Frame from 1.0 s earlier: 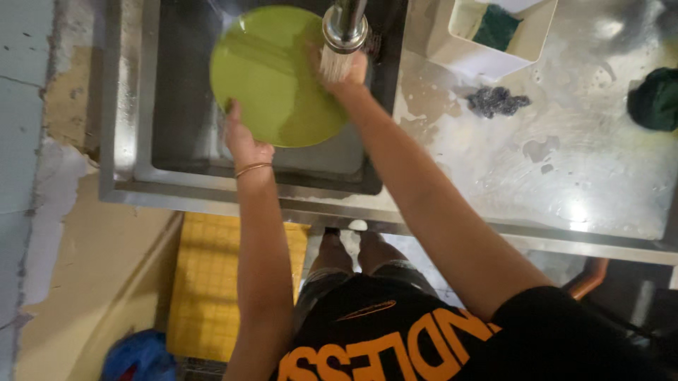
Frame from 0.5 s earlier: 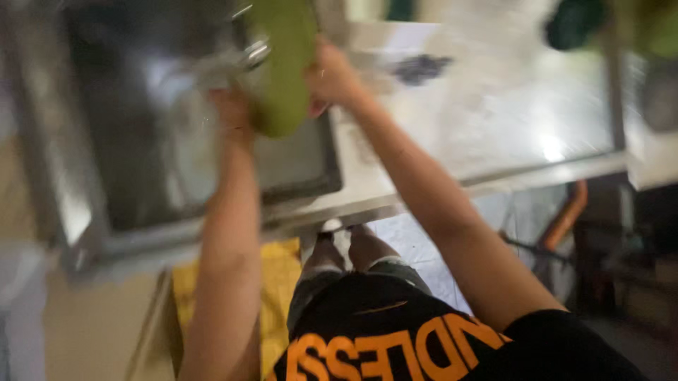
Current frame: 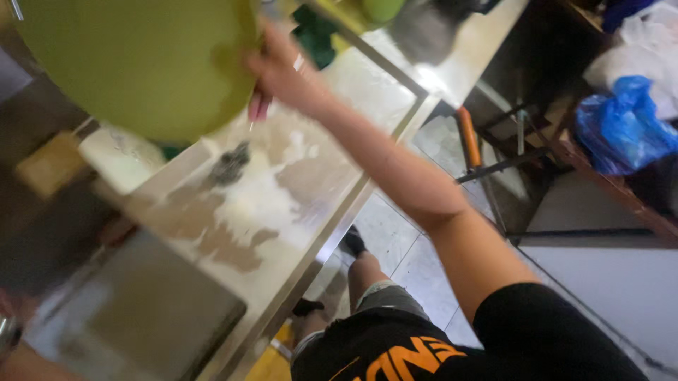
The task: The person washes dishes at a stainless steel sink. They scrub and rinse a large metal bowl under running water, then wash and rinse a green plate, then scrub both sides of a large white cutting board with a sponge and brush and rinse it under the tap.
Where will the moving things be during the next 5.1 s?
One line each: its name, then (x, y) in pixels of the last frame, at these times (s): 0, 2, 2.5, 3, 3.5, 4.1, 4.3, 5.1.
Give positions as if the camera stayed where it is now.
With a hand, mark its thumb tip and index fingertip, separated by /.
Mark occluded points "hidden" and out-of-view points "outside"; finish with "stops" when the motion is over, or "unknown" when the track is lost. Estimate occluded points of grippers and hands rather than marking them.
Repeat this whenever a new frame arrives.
green plate: (143, 48) hidden (370, 3) stops
left hand: (17, 275)/(8, 293) outside (414, 324)/(408, 326) (404, 292)/(389, 284) (385, 283)/(370, 282) (397, 269)/(384, 267) (401, 264)/(385, 260) (353, 289)/(348, 292)

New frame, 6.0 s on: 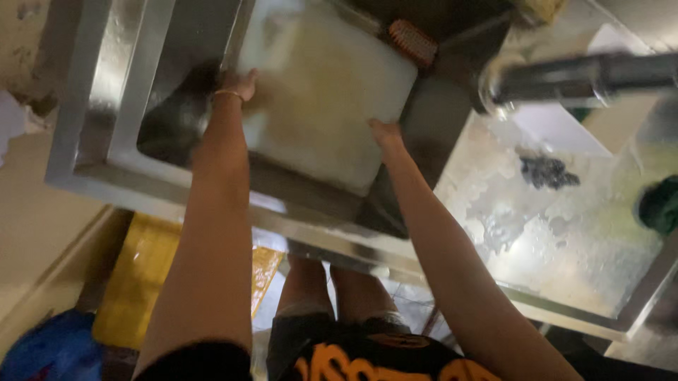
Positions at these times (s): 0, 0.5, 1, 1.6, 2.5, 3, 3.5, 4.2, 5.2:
large white cutting board: (320, 93) (323, 95) (313, 103) (312, 89) (316, 89) (334, 89) (328, 100) (299, 105) (303, 119)
orange scrub brush: (413, 42) (413, 42) (413, 42) (413, 42) (404, 46) hidden hidden (337, 115) (336, 119)
left hand: (262, 63)/(232, 64) (269, 66)/(226, 76) (251, 92)/(222, 100) (210, 89)/(219, 116) (225, 67)/(217, 75) (298, 98)/(290, 93) (332, 110)/(293, 106) (284, 130)/(265, 124) (284, 133)/(258, 129)
right hand: (368, 117)/(386, 119) (375, 104)/(386, 130) (363, 141)/(365, 161) (359, 139)/(369, 150) (390, 54)/(415, 29) (425, 49)/(440, 23) unknown

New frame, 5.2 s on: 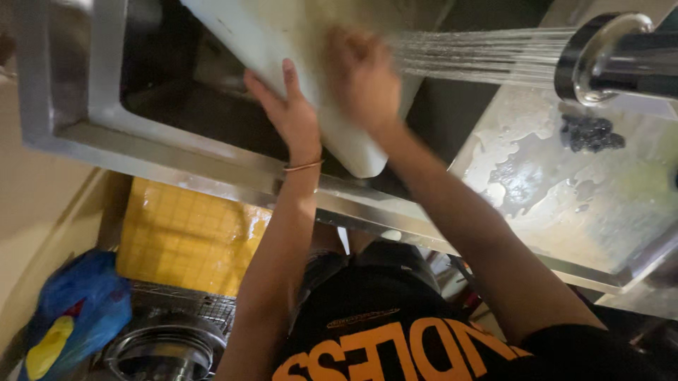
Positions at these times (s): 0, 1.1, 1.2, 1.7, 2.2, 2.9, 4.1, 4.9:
large white cutting board: (307, 53) (291, 39) (289, 37) (302, 29) (294, 35) (289, 34) (297, 32) outside
orange scrub brush: (347, 51) outside outside (377, 37) outside outside (364, 12) (415, 5)
left hand: (285, 69)/(254, 63) (311, 91)/(267, 71) (311, 90)/(265, 70) (308, 87)/(264, 68) (309, 93)/(263, 76) (306, 98)/(271, 88) (299, 86)/(264, 74) (360, 15)/(326, 11)
right hand: (355, 65)/(364, 34) outside outside (335, 37)/(343, 20) outside outside (328, 19)/(330, 2) (400, 82)/outside

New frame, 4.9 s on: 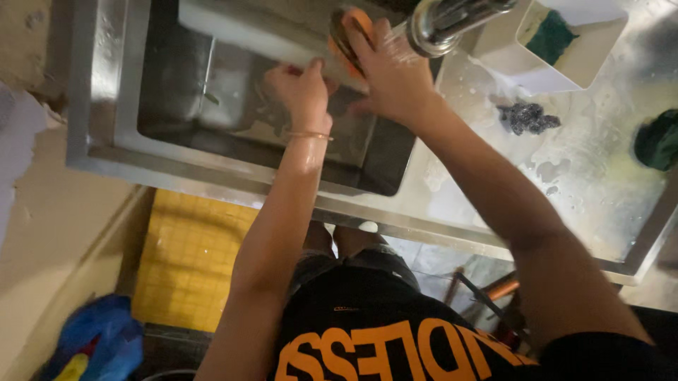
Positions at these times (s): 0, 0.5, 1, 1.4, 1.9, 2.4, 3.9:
large white cutting board: (281, 32) (317, 0) (303, 47) (293, 63) (311, 57) (316, 63) (306, 80)
orange scrub brush: (352, 40) (365, 1) (359, 7) (354, 12) (367, 20) (359, 66) (348, 45)
right hand: (350, 95)/(352, 22) (360, 36)/outside unknown

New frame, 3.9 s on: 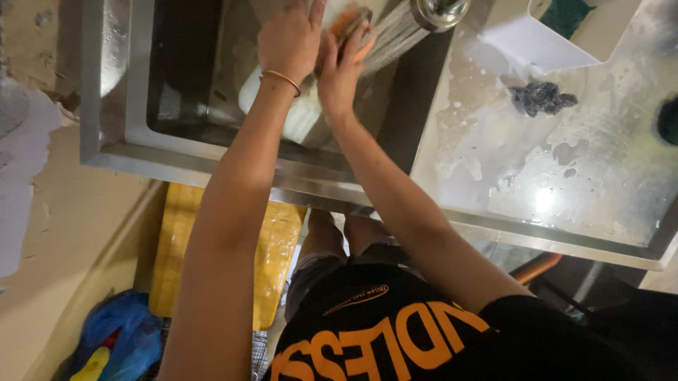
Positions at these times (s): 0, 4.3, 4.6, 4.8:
large white cutting board: (309, 69) (290, 48) stops
orange scrub brush: (351, 30) outside outside (317, 1)
left hand: outside/(305, 12) (285, 14)/outside (272, 14)/(227, 10) (253, 33)/(214, 41)
right hand: (362, 36)/(406, 13) outside outside outside

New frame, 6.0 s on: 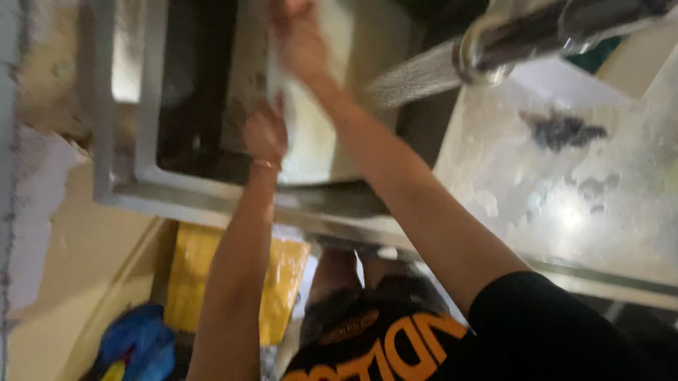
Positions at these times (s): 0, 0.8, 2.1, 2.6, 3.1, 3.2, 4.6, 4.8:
large white cutting board: (334, 90) (335, 105) (300, 110) (303, 114) (307, 125) (309, 114) (305, 119) (313, 115)
orange scrub brush: (290, 13) (389, 121) (339, 83) (298, 114) (283, 103) (281, 150) (357, 160) (290, 149)
left hand: (284, 88)/(271, 109) (284, 83)/(259, 88) (243, 87)/(225, 99) (243, 87)/(226, 97) (227, 80)/(228, 84) (236, 84)/(236, 96) (250, 85)/(241, 82) (256, 88)/(248, 99)
right hand: (279, 26)/outside (365, 121)/(384, 101) (322, 106)/(347, 102) (297, 132)/(295, 101) (290, 115)/(288, 83) (298, 164)/(281, 139) (357, 173)/(337, 156) (302, 175)/(303, 138)

